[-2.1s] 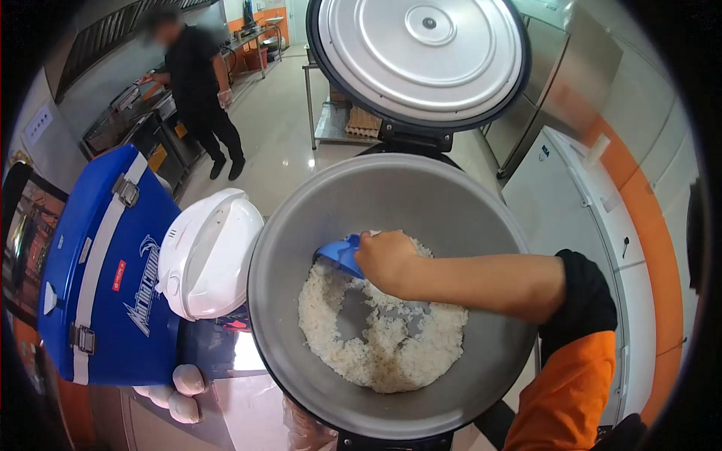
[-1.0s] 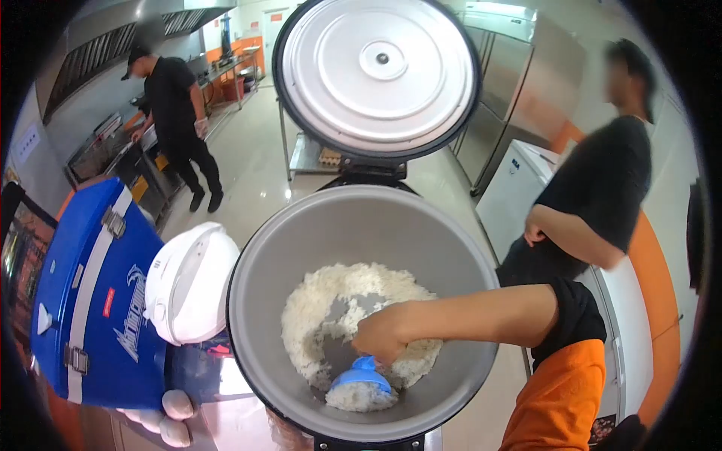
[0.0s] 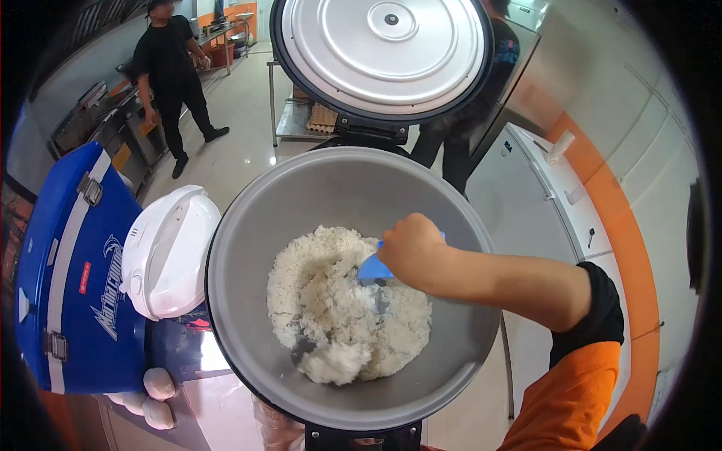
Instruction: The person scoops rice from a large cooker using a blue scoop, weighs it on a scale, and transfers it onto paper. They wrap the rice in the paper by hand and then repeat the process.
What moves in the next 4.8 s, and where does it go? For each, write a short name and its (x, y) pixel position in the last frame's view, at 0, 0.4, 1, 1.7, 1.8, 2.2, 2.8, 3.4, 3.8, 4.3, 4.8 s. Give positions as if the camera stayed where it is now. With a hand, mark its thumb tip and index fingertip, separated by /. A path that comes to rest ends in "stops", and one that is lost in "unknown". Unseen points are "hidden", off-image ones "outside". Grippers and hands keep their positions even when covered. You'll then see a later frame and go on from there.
blue plastic rice scoop: (376, 267) (387, 337) (359, 251) (346, 280) (371, 285) (304, 258) (368, 343) (362, 243) (386, 337) (396, 334) (365, 257)
left hand: (306, 402)/(271, 377) (307, 403)/(271, 381) (298, 400)/(274, 379) (318, 412)/(268, 375) (319, 412)/(264, 376) (320, 417)/(262, 379) (318, 413)/(259, 375) (316, 416)/(261, 370) (315, 411)/(256, 374) (314, 408)/(270, 378) (313, 411)/(261, 378)
right hand: (408, 270)/(408, 270) (405, 312)/(406, 311) (395, 259)/(392, 250) (382, 298)/(381, 293) (398, 270)/(395, 262) (343, 257)/(337, 253) (384, 336)/(412, 323) (394, 242)/(388, 235) (412, 303)/(405, 300) (416, 308)/(412, 300) (394, 262)/(395, 254)

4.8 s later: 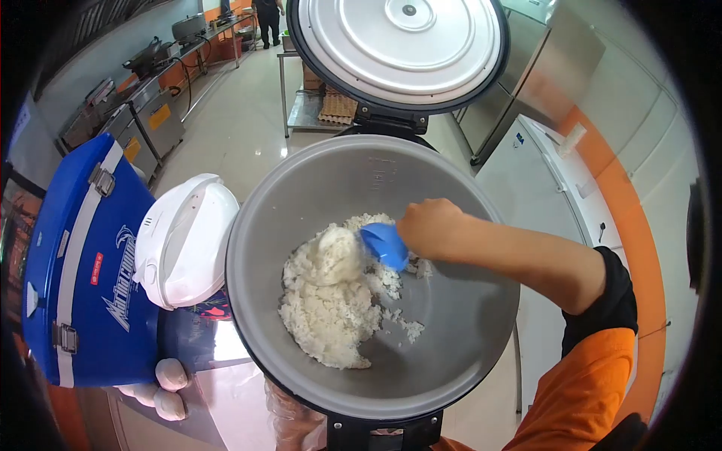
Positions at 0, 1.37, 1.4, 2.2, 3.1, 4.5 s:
blue plastic rice scoop: (385, 244) (396, 267) (397, 265) (353, 311) (372, 285) (343, 322)
right hand: (414, 248)/(415, 241) (434, 264)/(435, 258) (435, 264)/(434, 257) (372, 306)/(377, 302) (404, 274)/(407, 280) (364, 315)/(372, 309)

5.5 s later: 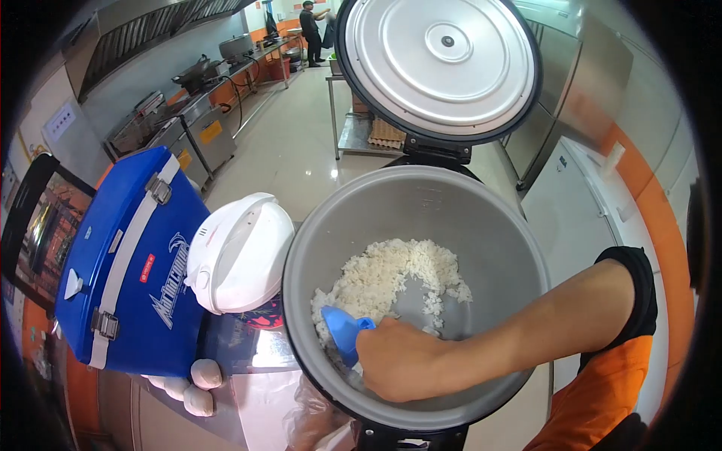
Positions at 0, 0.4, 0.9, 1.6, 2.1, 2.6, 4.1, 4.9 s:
blue plastic rice scoop: (344, 331) (333, 324) (393, 323) (381, 326) (376, 320) (339, 340) (455, 303) (407, 328)
left hand: (346, 397)/(341, 375) (349, 407)/(336, 373) (357, 407)/(323, 359) (356, 404)/(334, 371) (354, 399)/(344, 379) (356, 401)/(343, 375) outside/(267, 441) outside/(275, 450)
right hand: (373, 362)/(382, 354) (365, 354)/(377, 347) (425, 319)/(440, 314) (408, 326)/(423, 322) (397, 321)/(408, 318) (370, 381)/(377, 375) (490, 314)/(496, 325) (441, 322)/(462, 309)

